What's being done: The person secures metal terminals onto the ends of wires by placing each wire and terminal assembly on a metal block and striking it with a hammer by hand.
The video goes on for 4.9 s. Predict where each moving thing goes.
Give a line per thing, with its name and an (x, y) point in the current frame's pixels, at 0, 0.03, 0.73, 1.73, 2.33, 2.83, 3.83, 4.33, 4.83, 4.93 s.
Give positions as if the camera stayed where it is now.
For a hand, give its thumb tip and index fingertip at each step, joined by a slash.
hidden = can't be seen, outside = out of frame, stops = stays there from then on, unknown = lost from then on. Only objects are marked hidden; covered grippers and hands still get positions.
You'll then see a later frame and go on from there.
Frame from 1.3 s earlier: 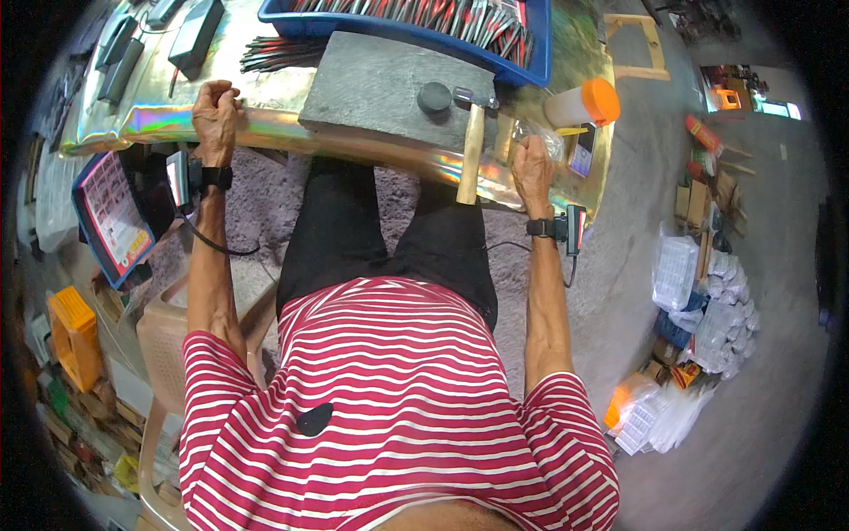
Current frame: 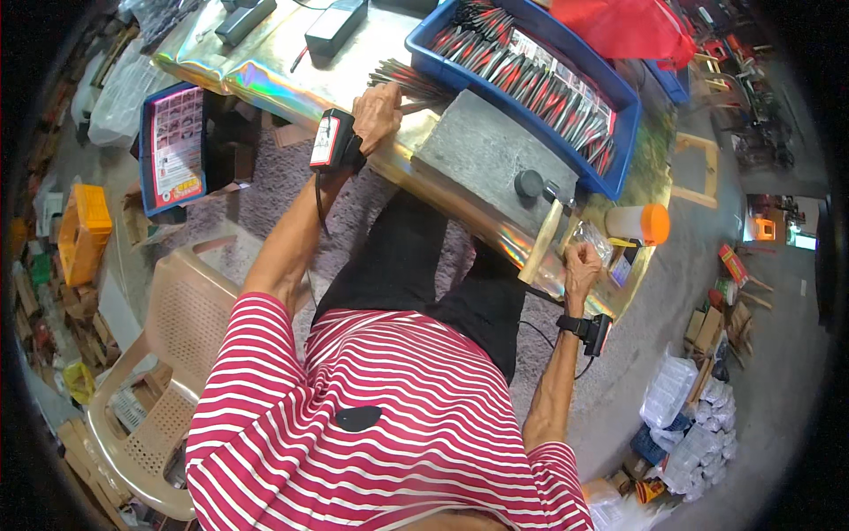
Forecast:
red and black wire: (417, 106) (417, 106) (442, 112) (544, 243) (544, 250) (527, 247) (502, 184) (523, 162) (528, 153) (529, 154)
small metal terminal: hidden hidden hidden (589, 231) (577, 241) (559, 244) (532, 215) hidden hidden hidden
left hand: (392, 105)/(392, 96) (392, 107)/(392, 97) (430, 128)/(436, 115) (528, 259)/(531, 248) (525, 264)/(530, 252) (511, 254)/(516, 249) (525, 206)/(527, 198) (532, 179)/(533, 177) (530, 169)/(532, 167) (531, 170)/(531, 170)
right hand: (573, 246)/(573, 255) (573, 246)/(573, 255) (578, 249)/(579, 255) (588, 237)/(587, 234) (589, 240)/(584, 238) (572, 238)/(569, 239) (542, 217)/(535, 220) (535, 210)/(530, 191) (556, 256)/(554, 243) (555, 261)/(554, 247)

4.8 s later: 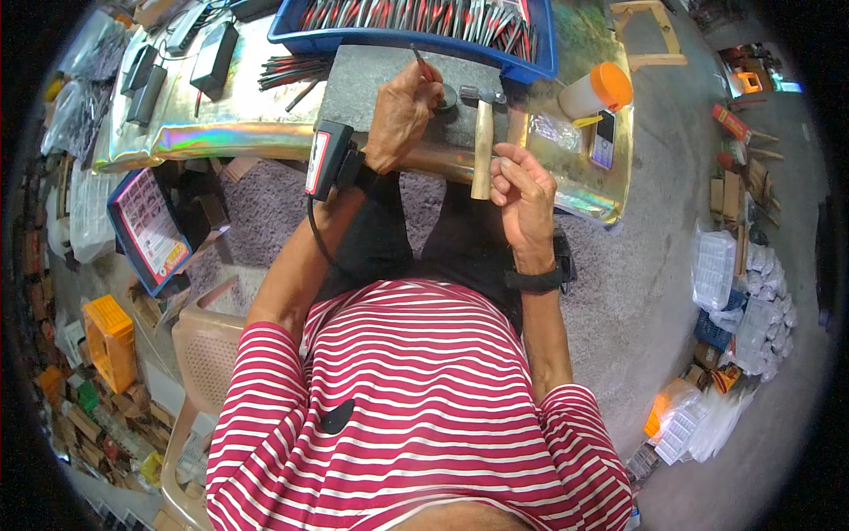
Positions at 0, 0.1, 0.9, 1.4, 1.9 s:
wooden-handled hammer: (484, 135) (484, 135) (481, 135) (523, 94) (500, 75)
red and black wire: (427, 72) (428, 72) (448, 80) (460, 81) (463, 78)
left hand: (438, 85)/(439, 82) (439, 85)/(439, 85) (443, 96)/(444, 90) (447, 96)/(450, 88) (447, 98)/(456, 85)
right hand: (507, 160)/(501, 148) (510, 166)/(504, 153) (479, 159)/(471, 167) (545, 132)/(535, 141) (550, 137)/(562, 127)

